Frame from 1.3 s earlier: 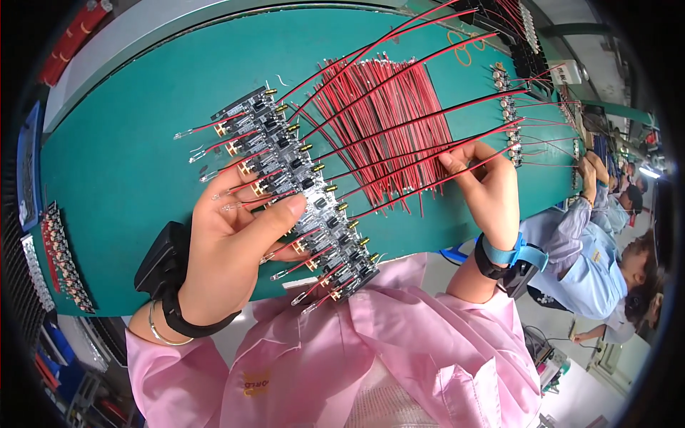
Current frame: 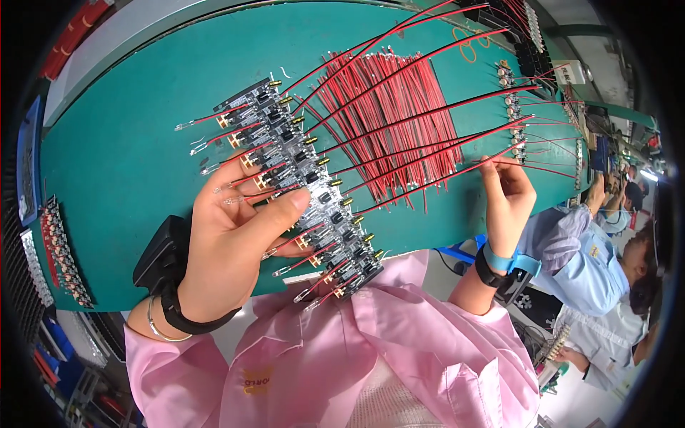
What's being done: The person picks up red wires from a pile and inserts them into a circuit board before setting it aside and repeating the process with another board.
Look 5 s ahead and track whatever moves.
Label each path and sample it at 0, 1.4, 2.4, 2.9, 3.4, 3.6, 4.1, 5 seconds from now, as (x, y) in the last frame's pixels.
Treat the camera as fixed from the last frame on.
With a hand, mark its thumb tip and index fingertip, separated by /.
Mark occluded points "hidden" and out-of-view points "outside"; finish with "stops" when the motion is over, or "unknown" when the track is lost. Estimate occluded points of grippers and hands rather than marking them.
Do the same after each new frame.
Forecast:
long circuit board panel: (302, 187) (331, 178) (315, 181) (310, 186) stops
red and black wire: (524, 166) (476, 198) (481, 235) (480, 238) (478, 246) (476, 232) (475, 234) (465, 207)
left hand: (297, 196)/(288, 156) (337, 191)/(327, 155) (319, 191)/(314, 156) (315, 196)/(307, 158) (310, 198)/(302, 158) (310, 198)/(299, 158) unknown
right hand: (483, 163)/(486, 163) (406, 229)/(419, 219) (389, 227)/(405, 227) (390, 229)/(404, 234) (384, 228)/(403, 235) (383, 227)/(402, 234) (386, 227)/(403, 231) (386, 222)/(403, 224)

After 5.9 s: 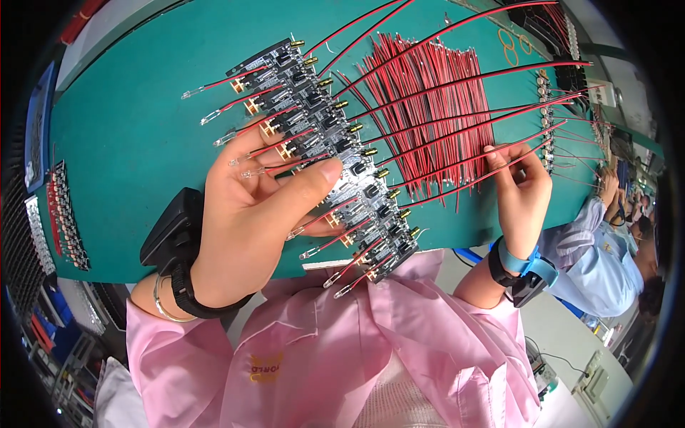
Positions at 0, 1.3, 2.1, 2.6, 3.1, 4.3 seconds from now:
long circuit board panel: (330, 157) (346, 160) hidden hidden (352, 145) (350, 144)
red and black wire: (487, 177) (490, 177) hidden hidden (499, 171) (500, 171)
red and black wire: hidden (557, 170) (528, 199) (533, 204) (522, 206) (526, 223)
right hand: (490, 153)/(498, 156) (528, 168)/(526, 170) (473, 212)/(483, 200) (476, 218)/(486, 205) (438, 221)/(452, 213) (444, 227)/(453, 217)

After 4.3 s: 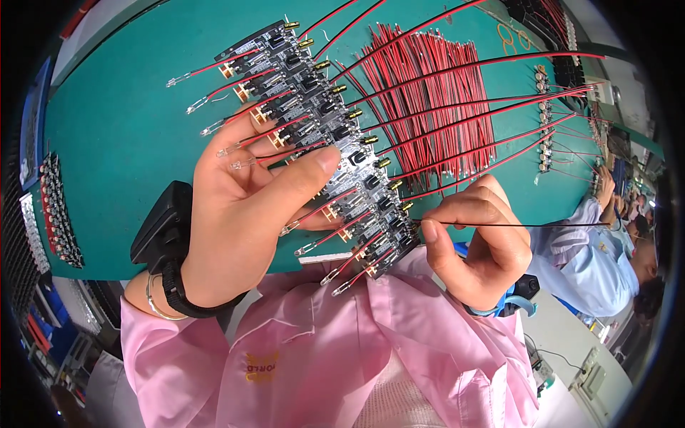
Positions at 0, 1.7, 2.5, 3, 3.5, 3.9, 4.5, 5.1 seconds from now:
long circuit board panel: (326, 146) (342, 130) (342, 129) (350, 123) (301, 144) (300, 145) (293, 169) (296, 185)
red and black wire: (484, 171) (491, 154) (492, 153) (494, 148) (471, 169) (474, 171) (460, 194) (458, 203)
red and black wire: (514, 225) (518, 214) (519, 216) (522, 206) (505, 235) (505, 242) (496, 265) (482, 234)
left hand: (322, 145)/(314, 103) (336, 128)/(332, 93) (336, 129)/(331, 91) (346, 124)/(341, 89) (292, 145)/(296, 106) (289, 147)/(294, 107) (281, 174)/(282, 128) (289, 187)/(285, 142)
right hand: (427, 228)/(435, 218) (439, 209)/(450, 203) (438, 206)/(450, 198) (442, 201)/(454, 195) (416, 220)/(426, 219) (417, 221)/(426, 217) (406, 235)/(415, 237) (405, 249)/(419, 235)

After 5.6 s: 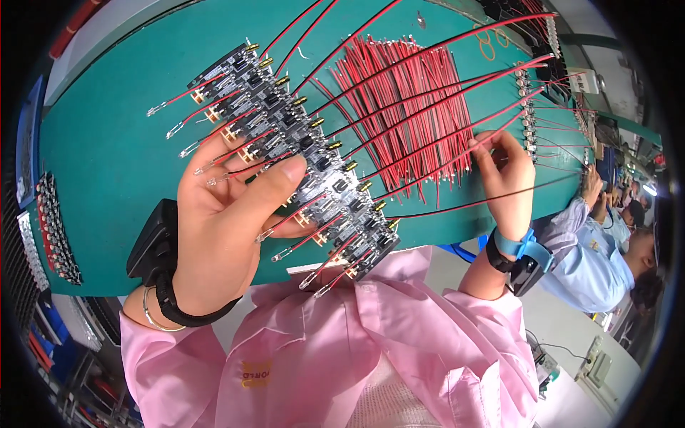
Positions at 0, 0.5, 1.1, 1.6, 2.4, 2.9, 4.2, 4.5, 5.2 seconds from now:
red and black wire: (455, 160) (462, 160) (465, 158) (460, 155) (455, 152) (459, 152) (464, 161) (470, 159) (468, 153)
red and black wire: (490, 200) (500, 199) (503, 197) (498, 193) (491, 192) (494, 192) (498, 201) (502, 200) (502, 191)
red and black wire: hidden hidden (534, 148) (530, 167) (478, 195) (483, 208) (501, 257) (504, 268) (503, 240)
left hand: (292, 165)/(282, 124) (291, 161)/(283, 123) (299, 161)/(291, 122) (298, 158)/(290, 120) (286, 150)/(282, 112) (286, 152)/(282, 113) (293, 167)/(288, 120) (298, 165)/(292, 122) (300, 165)/(295, 121)
right hand: (478, 145)/(482, 144) (480, 143)/(483, 145) (506, 144)/(503, 137) (496, 174)/(496, 174) (417, 232)/(423, 219) (424, 229)/(432, 216) (425, 234)/(438, 227) (424, 234)/(436, 228) (427, 228)/(441, 221)

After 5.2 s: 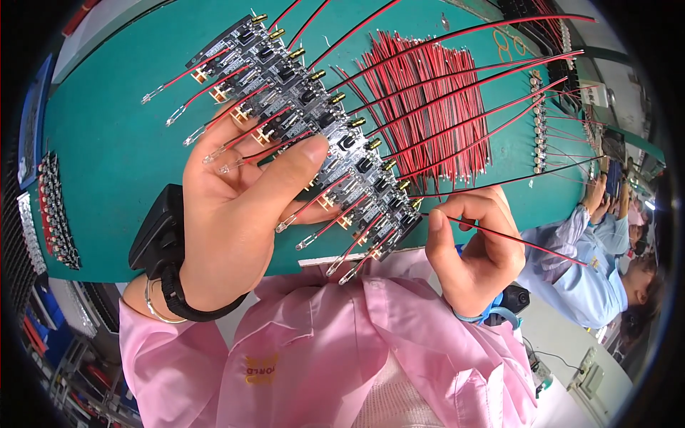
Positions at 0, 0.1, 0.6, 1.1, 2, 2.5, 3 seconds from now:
long circuit board panel: (316, 134) (314, 133) (311, 132) (308, 134) (356, 94) (531, 156) (503, 101)
red and black wire: (476, 142) (475, 141) (474, 140) (472, 123) hidden hidden hidden
red and black wire: (508, 182) (508, 181) (505, 180) (497, 164) hidden hidden hidden
red and black wire: (506, 236) (506, 236) (501, 228) (502, 220) (517, 182) (568, 250) (557, 189)
left hand: (308, 142)/(306, 100) (309, 140)/(304, 99) (304, 139)/(298, 99) (304, 131)/(298, 94) (227, 131)/(248, 110) (207, 113)/(223, 106) (195, 111)/(209, 100)
right hand: (431, 220)/(445, 213) (430, 219)/(445, 212) (425, 218)/(438, 208) (404, 236)/(399, 220) (426, 200)/(421, 198) (528, 231)/(523, 229) (507, 189)/(500, 186)

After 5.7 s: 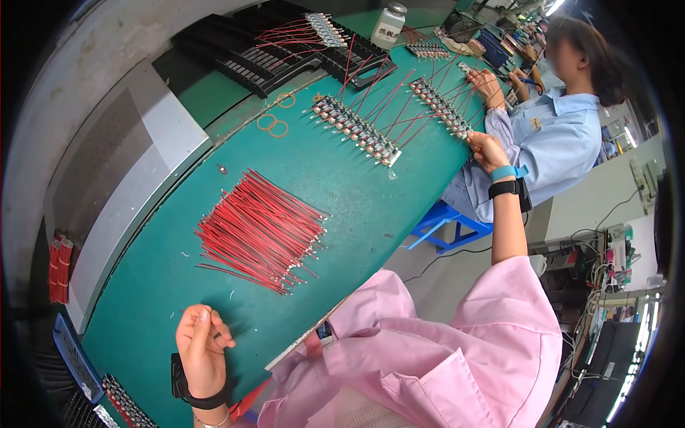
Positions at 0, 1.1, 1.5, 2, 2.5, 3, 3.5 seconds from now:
long circuit board panel: (441, 108) (428, 115) stops
right hand: (470, 133)/(468, 137) (459, 139)/(465, 147) (457, 141)/(462, 151) (451, 121)/(440, 114) (450, 109)/(438, 94) (450, 85)/(439, 77) (436, 62)/(424, 56)

